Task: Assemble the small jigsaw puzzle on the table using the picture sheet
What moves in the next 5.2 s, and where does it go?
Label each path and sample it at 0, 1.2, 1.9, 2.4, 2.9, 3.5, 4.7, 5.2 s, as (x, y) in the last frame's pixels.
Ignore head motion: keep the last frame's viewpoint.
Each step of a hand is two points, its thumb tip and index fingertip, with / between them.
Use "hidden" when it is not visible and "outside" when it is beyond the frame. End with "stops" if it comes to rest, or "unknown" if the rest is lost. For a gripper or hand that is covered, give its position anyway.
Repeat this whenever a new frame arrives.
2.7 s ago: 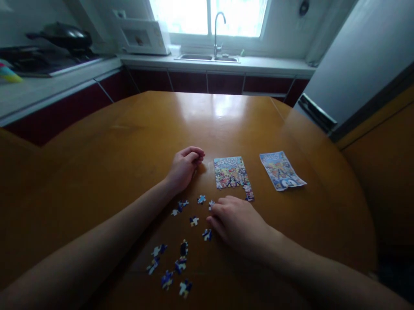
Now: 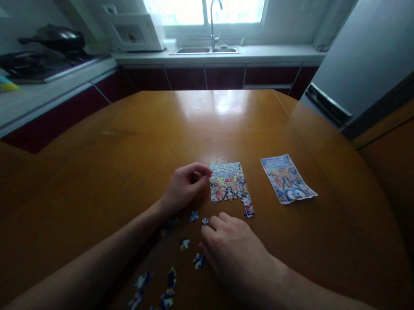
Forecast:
pale blue and white puzzle piece: (205, 221) (209, 223) (214, 204) stops
purple puzzle piece: outside outside outside outside outside outside outside (153, 309)
left hand: (211, 179)/(211, 176) (198, 168)/(200, 166) (215, 187)/(219, 190) (215, 188)/(218, 190) (212, 184)/(220, 184) (219, 202)/(229, 184) (220, 195)/(227, 181) (218, 190)/(224, 180)
right hand: (204, 245)/(208, 248) (215, 218)/(214, 225) (220, 203)/(218, 210) (220, 207)/(220, 212) (227, 199)/(223, 203) (231, 194)/(227, 197) outside (154, 307)/outside

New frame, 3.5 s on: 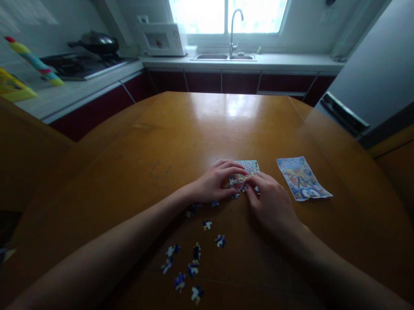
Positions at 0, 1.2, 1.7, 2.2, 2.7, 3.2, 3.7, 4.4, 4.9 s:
purple puzzle piece: (180, 282) (180, 282) (183, 272) (213, 228) (236, 197) (235, 199) stops
left hand: (238, 191)/(249, 176) (240, 185)/(247, 173) (238, 181)/(244, 172) (241, 189)/(244, 181) (240, 187)/(242, 182) (240, 188)/(243, 183) (240, 185)/(243, 183) (233, 175)/(239, 176) (234, 175)/(240, 177)
right hand: (250, 185)/(246, 188) (180, 292)/(187, 285) (185, 269)/(190, 274) (245, 191)/(243, 196) (238, 194)/(242, 202) (238, 204)/(241, 211) (245, 194)/(237, 197) (248, 202)/(250, 208) (242, 203)/(246, 209)

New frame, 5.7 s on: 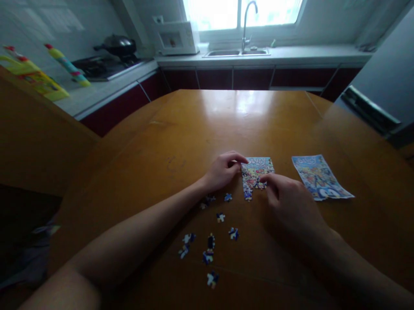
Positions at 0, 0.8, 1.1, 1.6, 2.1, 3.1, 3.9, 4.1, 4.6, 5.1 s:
blue and white puzzle piece: (184, 251) (184, 251) (184, 251) (184, 251) (208, 232) (248, 201) stops
left hand: (240, 164)/(248, 164) (234, 156)/(238, 155) (233, 157)/(238, 155) (233, 156)/(238, 155) (234, 156)/(239, 155) (254, 189)/(259, 182) (254, 190)/(258, 182) (254, 191)/(258, 182) (254, 188)/(258, 181) (246, 168)/(251, 165)
right hand: (269, 186)/(260, 184) (253, 197)/(246, 196) (211, 246)/(208, 247) (182, 252)/(186, 246) (195, 256)/(194, 255) (256, 200)/(254, 206) (255, 203)/(253, 210) (258, 205)/(251, 211) (257, 205)/(249, 210) (292, 164)/(283, 163)

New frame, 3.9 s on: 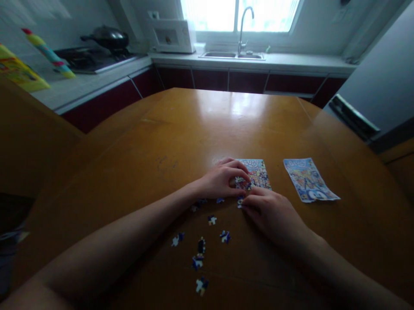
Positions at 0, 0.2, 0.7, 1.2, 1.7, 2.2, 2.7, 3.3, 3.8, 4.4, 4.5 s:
left hand: (246, 193)/(250, 185) (247, 193)/(251, 184) (247, 190)/(251, 183) (239, 170)/(244, 167) (237, 166)/(240, 164) (237, 166)/(240, 165) (236, 166)/(239, 165) (235, 165)/(240, 165) (230, 159)/(233, 159) stops
right hand: (247, 205)/(245, 212) (250, 207)/(243, 213) (249, 208)/(241, 213) (284, 167)/(275, 166) (276, 171)/(267, 171) (264, 177)/(254, 169) (271, 177)/(259, 170) (266, 179)/(257, 177) stops

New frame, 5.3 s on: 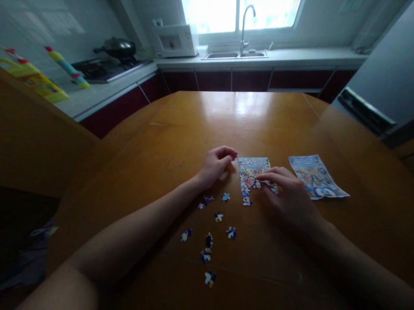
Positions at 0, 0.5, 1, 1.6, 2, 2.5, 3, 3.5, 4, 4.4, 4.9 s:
dark blue and white puzzle piece: (231, 232) (231, 232) (232, 235) (243, 211) (249, 195) (255, 184) (271, 173) (266, 190) stops
left hand: (233, 158)/(236, 156) (234, 158)/(237, 156) (234, 158)/(237, 157) (234, 159)/(237, 157) (237, 162)/(241, 162) (239, 166)/(244, 166) (245, 173)/(250, 173) (246, 174)/(251, 176) stops
right hand: (263, 184)/(255, 181) (235, 231)/(227, 230) (234, 237)/(228, 234) (234, 238)/(238, 240) (251, 199)/(247, 199) (258, 188)/(256, 185) (273, 175)/(271, 172) (270, 193)/(266, 193) (271, 192)/(268, 192) (271, 191)/(268, 193) (276, 187)/(271, 190)

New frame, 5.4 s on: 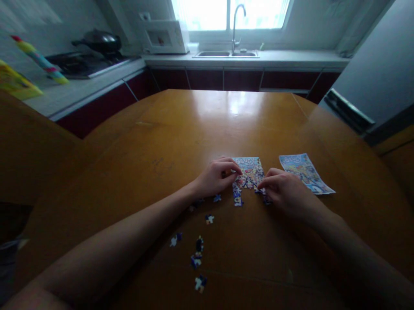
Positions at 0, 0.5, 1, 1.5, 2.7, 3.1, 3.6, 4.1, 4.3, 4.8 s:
purple and white puzzle piece: (196, 261) (196, 261) (196, 261) (196, 261) (194, 260) (197, 263) (199, 259) (199, 259) (202, 261) (221, 223)
left hand: (237, 175)/(242, 177) (232, 165)/(237, 167) (233, 166)/(237, 167) (233, 165)/(236, 166) (226, 157)/(230, 158) stops
right hand: (265, 188)/(258, 192) (260, 187)/(251, 190) (216, 264)/(214, 271) (206, 280)/(209, 279) (202, 265)/(201, 266) (210, 254)/(206, 260) (208, 254)/(207, 259) (205, 255)/(208, 260) (207, 258)/(208, 260) (230, 224)/(227, 226)

